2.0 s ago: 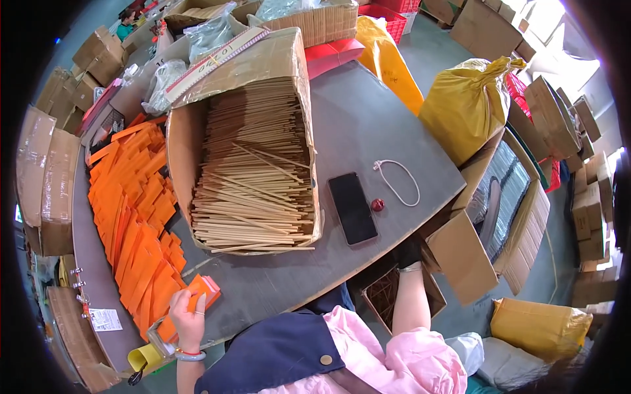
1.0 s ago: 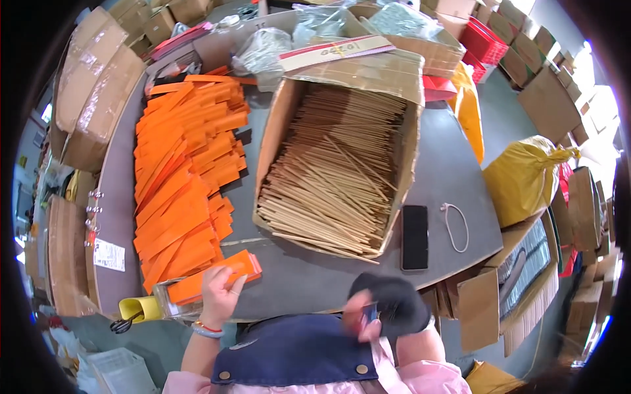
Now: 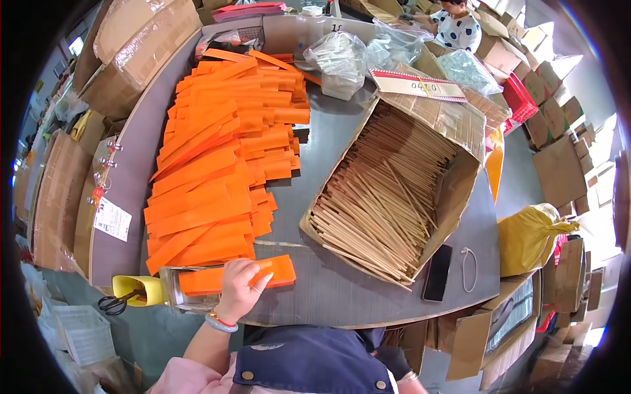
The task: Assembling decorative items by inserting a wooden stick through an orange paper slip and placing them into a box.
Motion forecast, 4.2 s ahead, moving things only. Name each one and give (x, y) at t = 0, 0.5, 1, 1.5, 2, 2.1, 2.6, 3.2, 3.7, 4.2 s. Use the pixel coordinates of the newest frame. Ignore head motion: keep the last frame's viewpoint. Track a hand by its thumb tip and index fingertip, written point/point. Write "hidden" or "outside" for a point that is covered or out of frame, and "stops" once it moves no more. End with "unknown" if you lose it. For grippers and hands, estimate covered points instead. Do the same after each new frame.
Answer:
orange paper sleeve: (235, 276) (235, 276) (233, 278) (235, 276) (254, 272) (249, 262) (198, 240) (198, 240) (198, 240) hidden
pair of wooden sticks: hidden hidden (393, 205) (337, 276) (263, 272) (255, 263) hidden hidden hidden hidden
orange paper sleeve: hidden hidden hidden hidden hidden hidden (240, 279) (243, 278) (249, 280) (207, 244)
pair of wooden sticks: hidden hidden hidden hidden hidden hidden hidden (346, 274) (311, 282) hidden
left hand: (270, 277)/(266, 267) (276, 279)/(272, 261) (281, 282)/(269, 270) (279, 279)/(272, 274) (285, 288)/(285, 280) (282, 285)/(286, 277) (281, 279)/(269, 266) (280, 278)/(275, 273) (292, 286)/(289, 279) (259, 249)/(252, 236)
right hand: (367, 360)/(369, 353) (393, 228)/(401, 216) (405, 229)/(407, 222) (356, 282)/(348, 270) (308, 284)/(313, 245) (305, 285)/(306, 249) (378, 245)/(381, 235) (359, 281)/(353, 271) (336, 292)/(333, 277) (390, 225)/(392, 221)

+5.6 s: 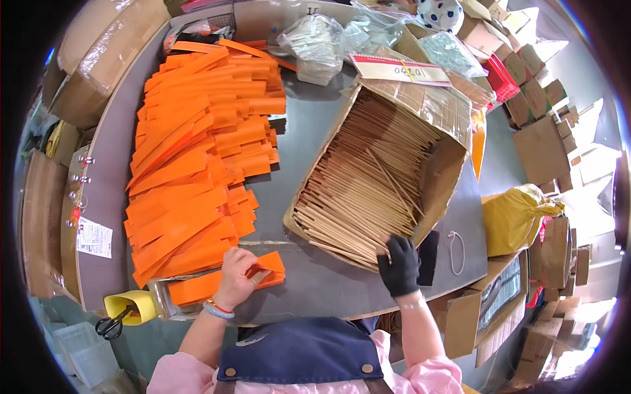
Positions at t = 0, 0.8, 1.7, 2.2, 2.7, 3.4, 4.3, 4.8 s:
orange paper sleeve: (225, 278) (228, 280) (225, 279) (177, 225) (177, 225) (177, 225) hidden hidden
orange paper sleeve: hidden hidden hidden (226, 282) (226, 279) (224, 281) (171, 214) (171, 214)
pair of wooden sticks: hidden hidden hidden hidden (362, 233) (317, 272) hidden hidden
left hand: (269, 275)/(257, 265) (273, 277)/(264, 272) (274, 280)/(272, 273) (272, 275)/(265, 259) (277, 279)/(265, 268) (273, 279)/(265, 273) (267, 274)/(260, 258) (273, 279)/(261, 272)
right hand: (382, 254)/(387, 243) (373, 228)/(376, 224) (344, 262)/(343, 238) (371, 229)/(373, 218) (371, 246)/(366, 235) (340, 277)/(327, 261) (371, 225)/(374, 214) (380, 238)/(376, 231)

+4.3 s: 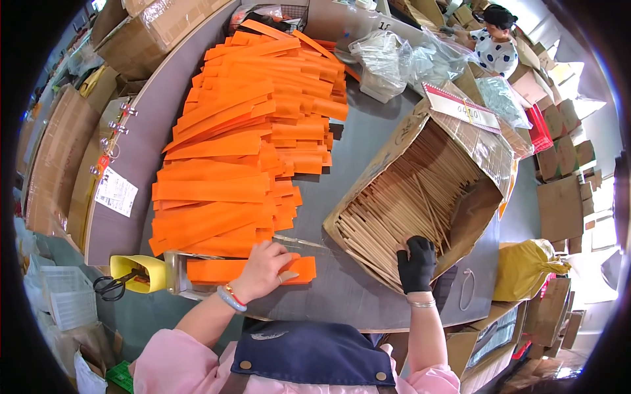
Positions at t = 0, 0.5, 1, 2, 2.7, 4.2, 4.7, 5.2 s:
orange paper sleeve: (250, 271) (250, 269) (253, 271) (223, 209) (210, 194) (210, 194) (210, 194) hidden
pair of wooden sticks: hidden (409, 250) (348, 283) hidden hidden hidden hidden hidden
orange paper sleeve: hidden hidden hidden (253, 270) (253, 271) (251, 268) (255, 269) (221, 221)
pair of wooden sticks: hidden hidden hidden hidden hidden (360, 281) (339, 277) hidden
left hand: (295, 272)/(292, 255) (298, 278)/(289, 269) (302, 278)/(296, 271) (286, 249)/(286, 235) (295, 274)/(292, 263) (296, 275)/(290, 270) (304, 278)/(306, 273) (299, 278)/(298, 260)
right hand: (403, 248)/(407, 239) (408, 262)/(407, 254) (375, 290)/(371, 282) (380, 253)/(384, 242) (398, 241)/(402, 239) (387, 297)/(379, 282) (363, 285)/(372, 258) (400, 256)/(406, 249)

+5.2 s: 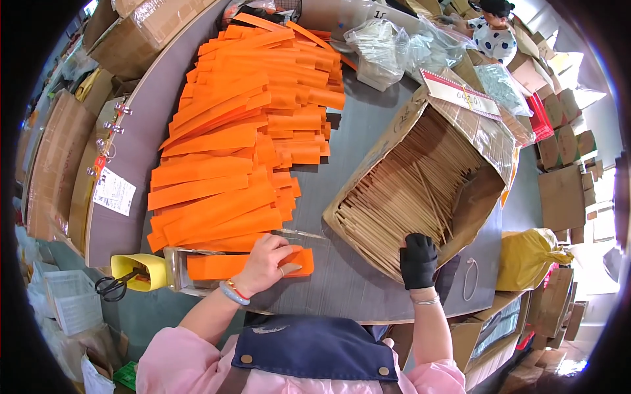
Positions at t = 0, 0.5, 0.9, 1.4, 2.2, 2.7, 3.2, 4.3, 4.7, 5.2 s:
orange paper sleeve: (249, 265) (250, 265) (249, 264) (266, 272) (221, 221) (221, 221) (221, 221) hidden hidden hidden
pair of wooden sticks: hidden (371, 261) (349, 274) hidden hidden hidden hidden hidden hidden hidden
orange paper sleeve: hidden hidden hidden (247, 259) (250, 264) (249, 263) (250, 265) (221, 222) stops
pair of wooden sticks: hidden hidden hidden hidden (400, 228) (351, 270) (360, 269) hidden hidden hidden
left hand: (299, 271)/(298, 252) (296, 270)/(288, 264) (296, 269)/(290, 264) (309, 268)/(312, 261) (305, 266)/(294, 257) (303, 268)/(297, 260) (300, 265)/(297, 259) (295, 269)/(288, 253) (294, 273)/(286, 264) (292, 266)/(287, 260)
right hand: (400, 246)/(407, 239) (395, 276)/(392, 263) (380, 283)/(365, 271) (337, 284)/(342, 248) (414, 256)/(414, 250) (383, 288)/(371, 270) (391, 286)/(376, 269) (386, 253)/(392, 248) (389, 257)/(395, 248) (388, 268)/(388, 264)

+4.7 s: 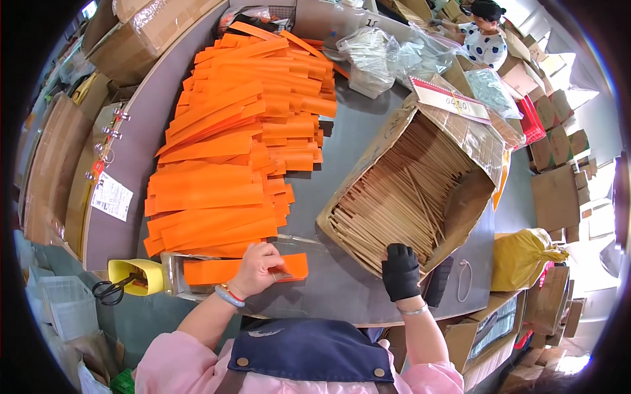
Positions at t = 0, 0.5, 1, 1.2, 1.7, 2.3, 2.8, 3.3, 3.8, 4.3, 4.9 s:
orange paper sleeve: (245, 269) (245, 269) (262, 273) (271, 268) (218, 228) (218, 228) (218, 228) (218, 228) (218, 228) (218, 228) hidden
pair of wooden sticks: hidden (349, 261) (321, 281) (284, 270) hidden hidden hidden hidden hidden hidden hidden
orange paper sleeve: hidden hidden hidden hidden (246, 269) (246, 269) (246, 269) (246, 269) (247, 267) (245, 268) (242, 233)
pair of wooden sticks: hidden hidden hidden hidden hidden hidden hidden hidden (400, 262) (353, 281) hidden
left hand: (289, 277)/(281, 268) (287, 270)/(282, 264) (300, 281)/(298, 277) (302, 275)/(304, 271) (290, 271)/(287, 255) (290, 269)/(286, 254) (289, 269)/(286, 253) (288, 271)/(287, 254) (298, 268)/(288, 255) (294, 271)/(291, 266) (294, 255)/(296, 243)
right hand: (382, 260)/(388, 251) (382, 270)/(381, 266) (354, 284)/(351, 273) (340, 281)/(346, 249) (399, 237)/(400, 234) (395, 240)/(396, 239) (427, 312)/(432, 309) (392, 288)/(401, 275) (392, 257)/(394, 253) (371, 289)/(369, 281) (361, 265)/(368, 242)

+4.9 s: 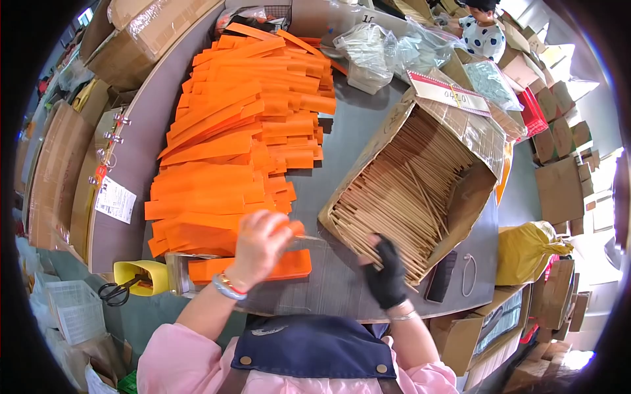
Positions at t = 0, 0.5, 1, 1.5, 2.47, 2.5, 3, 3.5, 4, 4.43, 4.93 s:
orange paper sleeve: (242, 232) (210, 214) (210, 214) (210, 214) hidden hidden hidden hidden hidden hidden hidden
orange paper sleeve: (249, 267) (247, 267) (246, 268) (247, 268) (212, 219) (212, 219) (212, 219) (212, 219) hidden hidden hidden
pair of wooden sticks: hidden hidden (395, 234) (327, 271) hidden hidden hidden hidden hidden hidden hidden
orange paper sleeve: hidden hidden hidden hidden (247, 268) (247, 268) (249, 267) (252, 271) (226, 225) (215, 215) (215, 215)
pair of wooden sticks: hidden hidden hidden hidden (403, 254) (403, 254) (347, 274) (318, 274) hidden hidden hidden
pair of wooden sticks: hidden hidden hidden hidden hidden hidden hidden hidden hidden (399, 251) (345, 268)
left hand: (294, 253)/(295, 241) (300, 272)/(288, 257) (293, 271)/(287, 266) (294, 271)/(291, 267) (294, 271)/(286, 257) (295, 271)/(286, 258) (292, 270)/(285, 265) (301, 278)/(298, 271) (287, 249)/(286, 235) (292, 270)/(281, 261) (291, 266)/(285, 262)
right hand: (362, 261)/(368, 237) (381, 252)/(385, 246) (394, 251)/(396, 244) (350, 281)/(345, 269) (389, 253)/(393, 244) (391, 253)/(394, 243) (374, 284)/(367, 271) (353, 291)/(343, 274) (375, 258)/(384, 236) (389, 251)/(392, 246) (366, 279)/(355, 269)

